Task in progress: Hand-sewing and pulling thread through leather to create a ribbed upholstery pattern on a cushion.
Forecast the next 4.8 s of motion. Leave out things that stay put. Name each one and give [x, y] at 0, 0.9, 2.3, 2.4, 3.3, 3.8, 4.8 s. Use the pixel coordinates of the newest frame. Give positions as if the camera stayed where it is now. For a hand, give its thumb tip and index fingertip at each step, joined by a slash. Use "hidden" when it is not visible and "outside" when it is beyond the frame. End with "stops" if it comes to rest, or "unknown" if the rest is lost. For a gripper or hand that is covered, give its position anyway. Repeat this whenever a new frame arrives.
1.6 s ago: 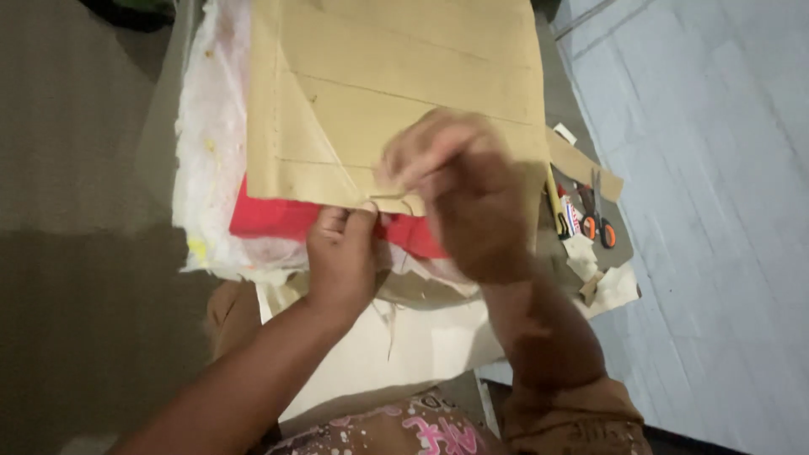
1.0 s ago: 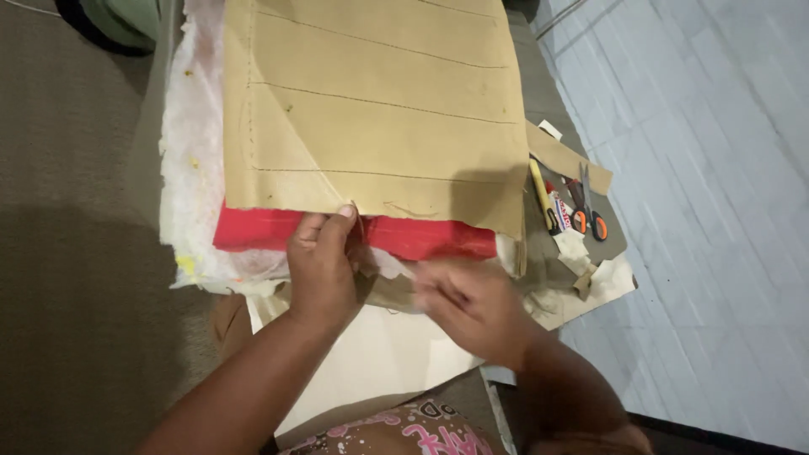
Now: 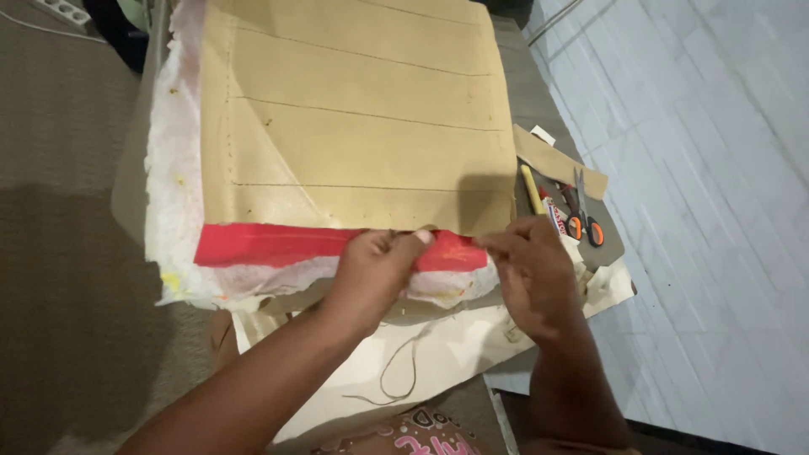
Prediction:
sewing needle with brown thread: [470, 240] [439, 219] [380, 334] [373, 347] [391, 347] [425, 234] [398, 216]
left hand: [427, 233]/[416, 258] [424, 231]/[424, 263] [392, 229]/[382, 244] [409, 228]/[389, 263] [387, 215]/[378, 268] [395, 228]/[398, 251] [353, 214]/[357, 240]
right hand: [491, 255]/[478, 245] [470, 222]/[445, 226] [366, 288]/[367, 287] [368, 353]/[365, 354] [394, 347]/[397, 359] [451, 236]/[440, 232] [413, 216]/[399, 213]

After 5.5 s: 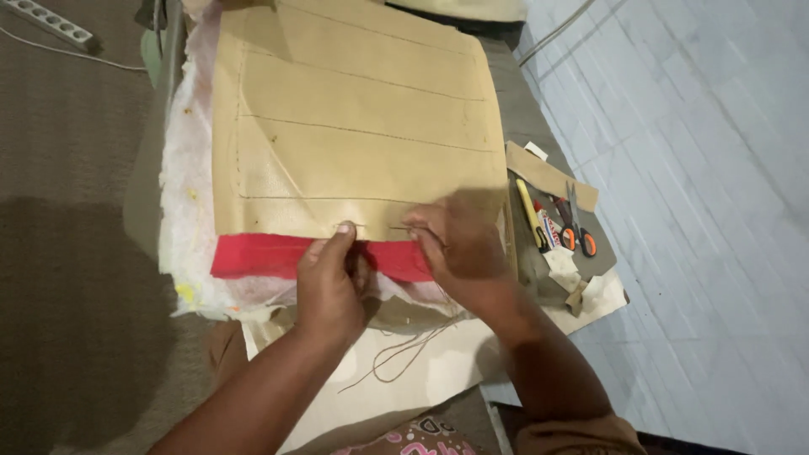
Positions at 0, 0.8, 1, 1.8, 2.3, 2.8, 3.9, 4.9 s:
sewing needle with brown thread: [396, 227] [343, 362] [323, 414] [388, 383] [387, 226] [381, 227] [374, 229] [359, 324]
left hand: [352, 224]/[353, 254] [340, 238]/[343, 265] [347, 232]/[348, 284] [346, 234]/[339, 277] [369, 239]/[370, 252] [345, 237]/[353, 247] [332, 232]/[340, 246] [341, 235]/[329, 262]
right hand: [406, 227]/[406, 220] [341, 290]/[341, 283] [332, 423]/[331, 431] [380, 378]/[384, 382] [414, 230]/[402, 229] [395, 231]/[380, 224] [394, 227]/[383, 229] [366, 354]/[373, 362]

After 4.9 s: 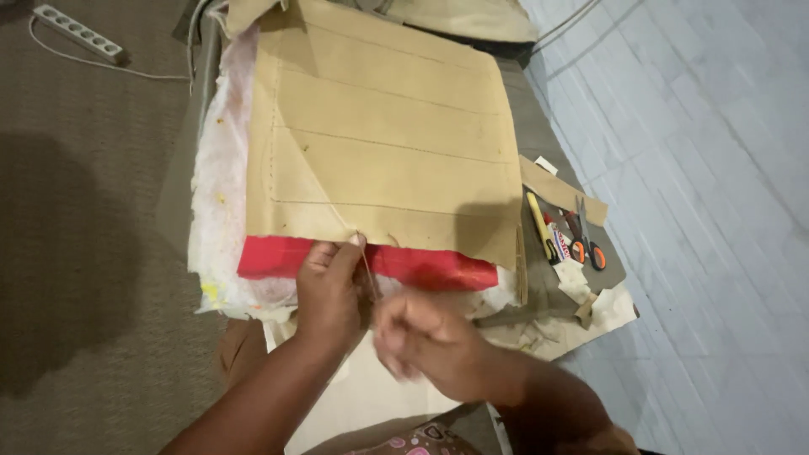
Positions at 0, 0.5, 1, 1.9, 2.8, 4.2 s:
sewing needle with brown thread: [378, 316] [375, 233] [395, 384] [472, 240] [470, 235] [443, 229]
left hand: [359, 235]/[348, 260] [360, 232]/[359, 242] [354, 229]/[351, 243] [448, 246]/[449, 272] [445, 237]/[447, 262] [435, 245]/[434, 271]
right hand: [384, 345]/[390, 353] [364, 253]/[380, 231] [402, 371]/[420, 370] [501, 248]/[486, 243] [481, 235]/[470, 234] [442, 235]/[446, 236]

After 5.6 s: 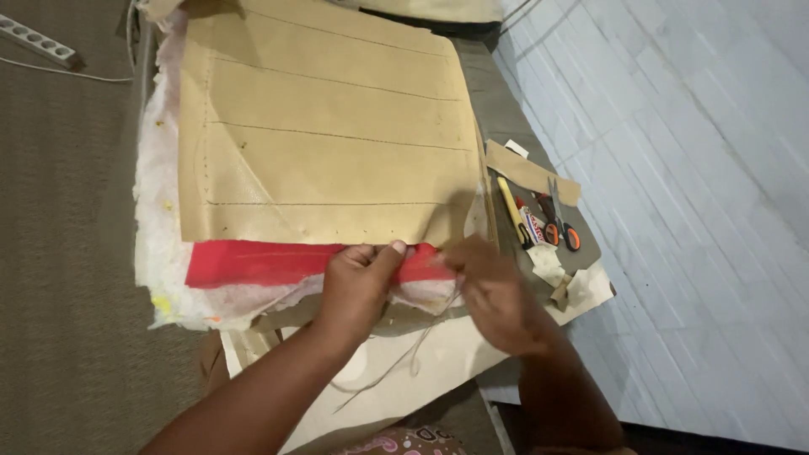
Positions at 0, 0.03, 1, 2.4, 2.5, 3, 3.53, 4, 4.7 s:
sewing needle with brown thread: [436, 259] [440, 249] [426, 235] [413, 229] [410, 230] [370, 230] [402, 393] [391, 252] [406, 277]
left hand: [406, 246]/[401, 274] [406, 247]/[402, 273] [398, 247]/[396, 271] [386, 237]/[381, 266] [386, 239]/[381, 268] [385, 245]/[392, 270] [369, 241]/[360, 283] [370, 240]/[359, 283] [380, 239]/[360, 274]
right hand: [444, 273]/[433, 262] [448, 258]/[443, 251] [450, 236]/[435, 239] [427, 224]/[421, 228] [417, 224]/[416, 225] [383, 231]/[389, 228] [401, 399]/[405, 404] [394, 253]/[392, 253] [423, 302]/[395, 288]

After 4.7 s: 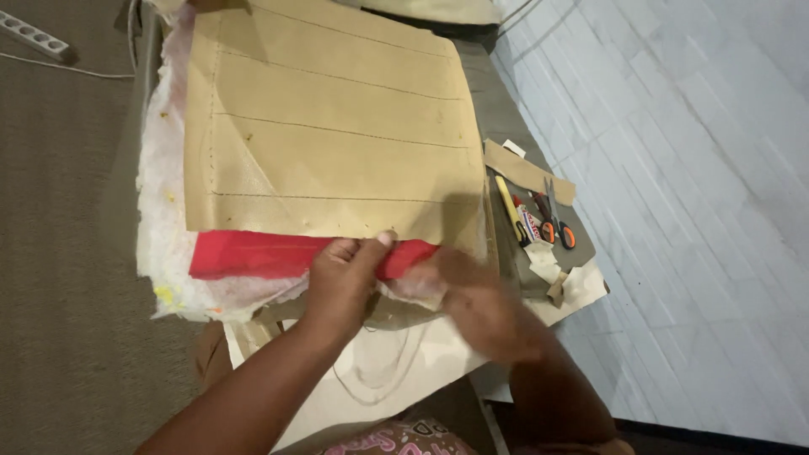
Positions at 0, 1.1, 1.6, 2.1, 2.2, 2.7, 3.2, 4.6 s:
sewing needle with brown thread: [411, 272] [401, 231] [392, 231] [347, 222] [350, 222] [324, 431] [369, 236] [385, 231]
left hand: [384, 235]/[365, 269] [377, 239]/[379, 259] [361, 233]/[359, 257] [366, 234]/[367, 256] [365, 235]/[369, 255] [367, 234]/[360, 269] [352, 233]/[361, 272] [368, 239]/[377, 249]
right hand: [428, 296]/[399, 282] [424, 229]/[406, 228] [411, 229]/[401, 224] [396, 224]/[384, 216] [377, 229]/[373, 218] [343, 440]/[345, 451] [363, 244]/[376, 238] [412, 238]/[410, 240]

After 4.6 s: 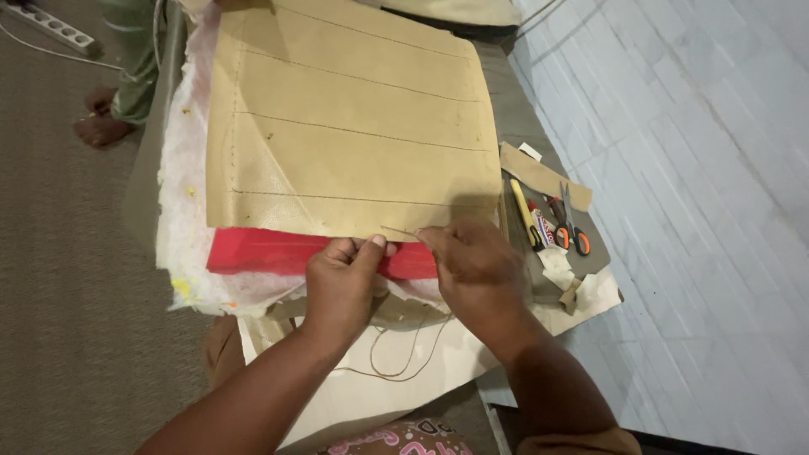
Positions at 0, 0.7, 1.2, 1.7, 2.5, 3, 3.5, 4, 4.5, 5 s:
sewing needle with brown thread: [399, 230] [395, 227] [339, 220] [329, 379] [359, 305] [377, 222] [373, 225] [369, 225] [356, 218] [369, 332]
left hand: [381, 238]/[390, 249] [345, 230]/[351, 251] [354, 231]/[355, 250] [365, 231]/[366, 244] [312, 227]/[359, 243] [349, 235]/[356, 242] [349, 234]/[356, 242] [321, 224]/[332, 242] [331, 230]/[336, 240] [328, 229]/[331, 247]
right hand: [426, 239]/[425, 241] [412, 226]/[404, 225] [377, 221]/[371, 214] [339, 364]/[332, 373] [361, 308]/[378, 318] [407, 237]/[398, 224] [405, 231]/[394, 231] [385, 221]/[375, 226] [378, 222]/[373, 220] [274, 263]/[272, 246]

